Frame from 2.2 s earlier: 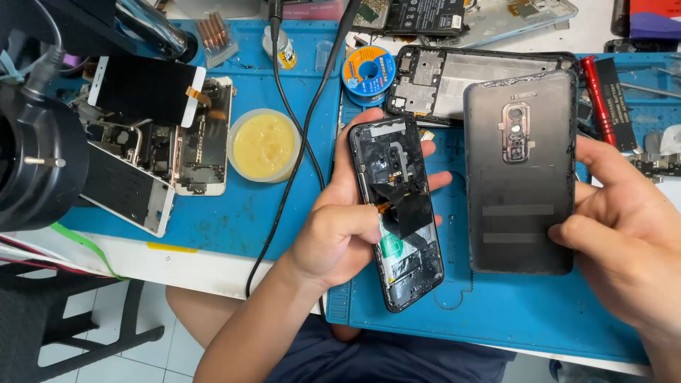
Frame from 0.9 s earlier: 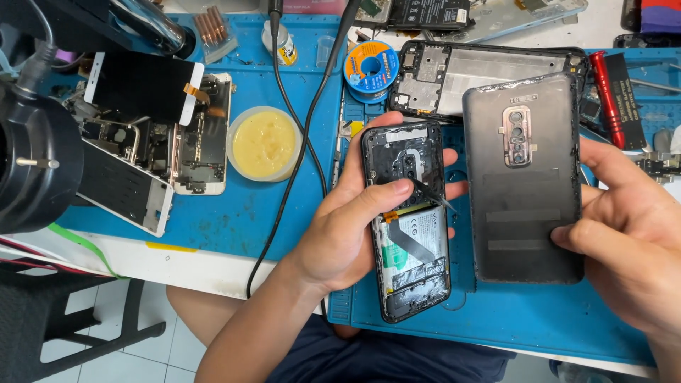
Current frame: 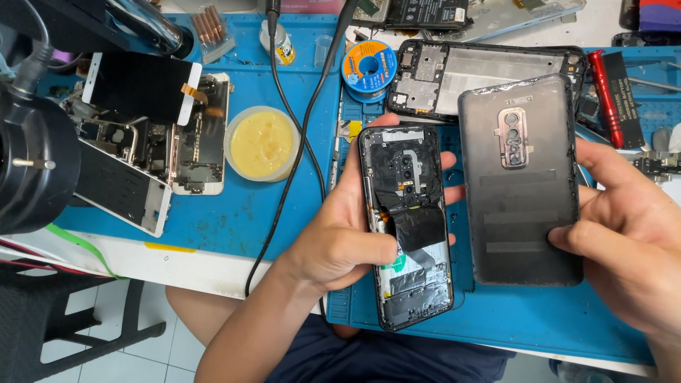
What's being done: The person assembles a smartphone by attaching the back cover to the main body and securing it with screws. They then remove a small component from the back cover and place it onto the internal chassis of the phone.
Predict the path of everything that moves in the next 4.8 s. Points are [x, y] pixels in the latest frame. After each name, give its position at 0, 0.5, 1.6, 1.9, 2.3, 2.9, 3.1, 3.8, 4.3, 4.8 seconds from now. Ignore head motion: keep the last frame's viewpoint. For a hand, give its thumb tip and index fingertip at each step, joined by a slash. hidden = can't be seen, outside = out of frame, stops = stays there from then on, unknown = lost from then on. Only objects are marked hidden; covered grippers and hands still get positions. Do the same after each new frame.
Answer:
opened black smartphone body: [406, 226] [405, 224] [409, 225] [415, 231] [428, 236] [361, 194] [373, 164] [394, 203] [388, 206] [388, 215]
dark phone back cover: [520, 183] [520, 184] [468, 229] [458, 232] stops
gray precision screwdriver with red rings: hidden hidden [560, 170] [560, 170] [560, 170] [560, 170] [560, 170] [565, 174] [574, 153] outside
left hand: [406, 252]/[397, 121] [410, 215]/[398, 121] [381, 197]/[410, 127] [387, 200]/[418, 135] [391, 202]/[438, 134] [370, 196]/[357, 86] [385, 171]/[373, 47] [389, 225]/[419, 108] [365, 150]/[404, 95] [397, 171]/[413, 96]
right hand: [554, 231]/[533, 147] [552, 231]/[532, 151] [480, 247]/[484, 189] [478, 238]/[479, 203] [453, 279]/[463, 240] [511, 206]/[501, 180] [517, 199]/[510, 179] [565, 186]/[578, 188] [573, 179]/[587, 169] outside/[629, 144]

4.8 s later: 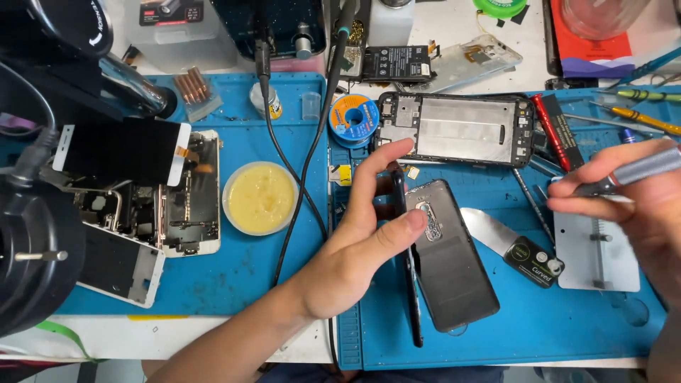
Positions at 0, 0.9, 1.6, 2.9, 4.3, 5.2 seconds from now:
opened black smartphone body: [406, 255] [407, 254] [412, 255] [397, 229] stops
gray precision screwdriver with red rings: [633, 173] [559, 311] [554, 329] [539, 188] [533, 191] [531, 191]
left hand: [415, 215]/[411, 145] [430, 225]/[405, 162] [435, 227]/[404, 169] [384, 234]/[391, 151] [383, 280]/[385, 154] [394, 224]/[386, 161]
right hand: [639, 171]/[581, 168] [501, 302]/[564, 309] [506, 302]/[536, 326] [513, 199]/[532, 180] [512, 201]/[528, 176] [510, 199]/[521, 170]

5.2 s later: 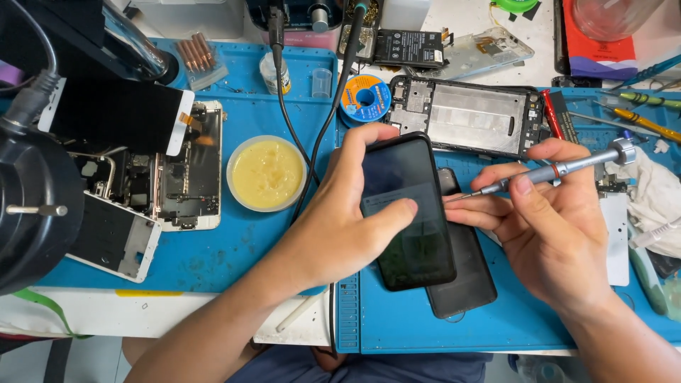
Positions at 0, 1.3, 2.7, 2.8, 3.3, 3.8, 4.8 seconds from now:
opened black smartphone body: [405, 212] [408, 213] [405, 228] [406, 233] [414, 239] [421, 242] [420, 242]
gray precision screwdriver with red rings: [548, 172] [546, 176] [579, 226] [582, 243] [580, 300] [531, 323] [532, 320]
left hand: [406, 202]/[399, 139] [406, 226]/[392, 144] [433, 204]/[394, 154] [434, 203]/[395, 156] [443, 218]/[403, 161] [448, 226]/[412, 168] [452, 227]/[415, 170]
right hand: [519, 184]/[531, 157] [525, 185]/[531, 160] [533, 234]/[573, 205] [532, 249]/[578, 229] [532, 289]/[578, 290] [501, 310]/[476, 282] [530, 326]/[472, 280]

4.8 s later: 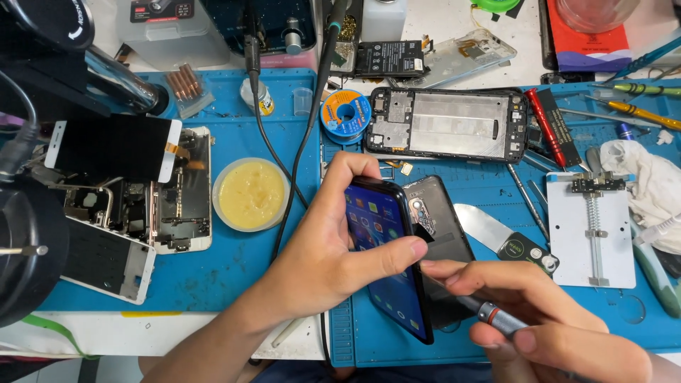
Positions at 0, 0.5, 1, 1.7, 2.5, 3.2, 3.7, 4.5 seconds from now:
opened black smartphone body: [388, 261] [386, 258] [387, 252] [350, 272] [362, 279] [368, 288] [366, 290] [373, 292]
dark phone back cover: [439, 249] [439, 249] [439, 249] [439, 249] [439, 249] [452, 298] [464, 271] [473, 260]
gray precision screwdriver with red rings: [521, 332] [559, 331] [556, 173] [532, 170] stops
left hand: [417, 245]/[383, 187] [416, 241]/[376, 186] [405, 223]/[355, 172] [335, 195]/[374, 158] [356, 212]/[406, 178] [356, 207]/[422, 189] [357, 210]/[422, 198] [367, 210]/[422, 196]
right hand: [516, 339]/[458, 292] [508, 317]/[485, 281] [532, 200]/[566, 160] [480, 223]/[482, 226] [461, 238]/[464, 241] [454, 253]/[469, 260] [473, 230]/[485, 234] [480, 225]/[467, 203]

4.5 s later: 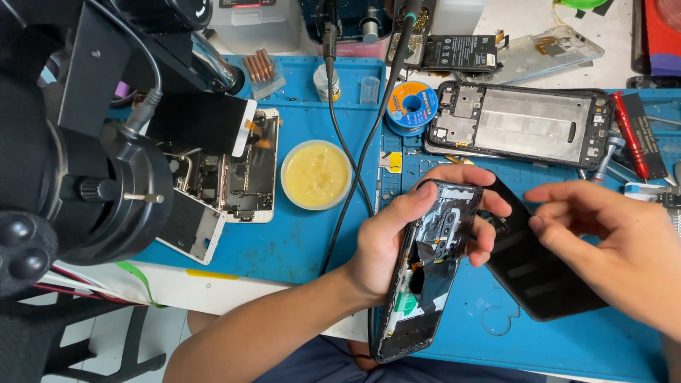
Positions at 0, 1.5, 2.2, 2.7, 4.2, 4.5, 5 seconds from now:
opened black smartphone body: [428, 271] [459, 268] [458, 281] [454, 269] stops
dark phone back cover: [534, 253] [625, 237] [622, 273] [610, 257] [476, 186] [476, 186] [476, 192]
left hand: [432, 189]/[489, 182] [436, 227]/[412, 184] [450, 233]/[445, 217] [429, 240]/[421, 249] [483, 196]/[483, 185] [484, 194]/[478, 190] [485, 200]/[481, 200]
right hand: [539, 223]/[526, 200] [639, 280]/[536, 183] [650, 251]/[521, 205] [632, 236]/[530, 192] [494, 240]/[520, 157] [497, 245]/[519, 159] [508, 249]/[517, 165]

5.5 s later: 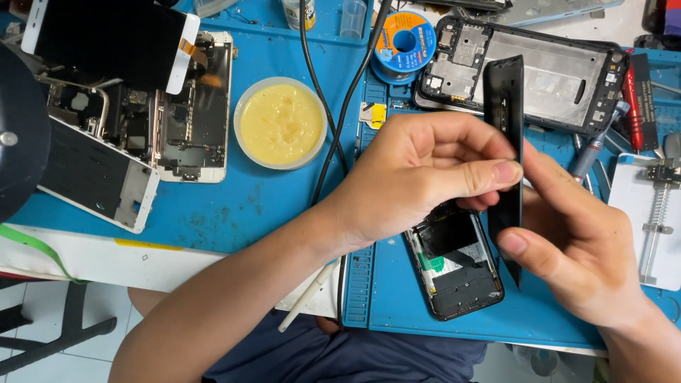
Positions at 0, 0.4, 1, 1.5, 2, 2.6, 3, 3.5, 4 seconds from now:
dark phone back cover: [507, 170] [513, 204] [489, 217] [525, 236] [556, 249] [659, 279] [631, 279] [621, 267] [644, 267]
small black component: hidden hidden hidden hidden hidden hidden hidden [559, 215] [569, 202]
left hand: [511, 175]/[508, 168] [544, 186]/[486, 85] [548, 204]/[558, 143] [591, 261]/[558, 187] [675, 322]/[535, 212] outside/[594, 231] outside/[596, 225] outside/[588, 211] outside/[596, 185]
right hand: [510, 238]/[530, 151] [575, 236]/[509, 242] [532, 216]/[530, 188] [536, 213]/[512, 202] [514, 219]/[506, 223] [558, 208]/[559, 225] [557, 217]/[548, 219] [570, 217]/[557, 211] [585, 215]/[567, 195]

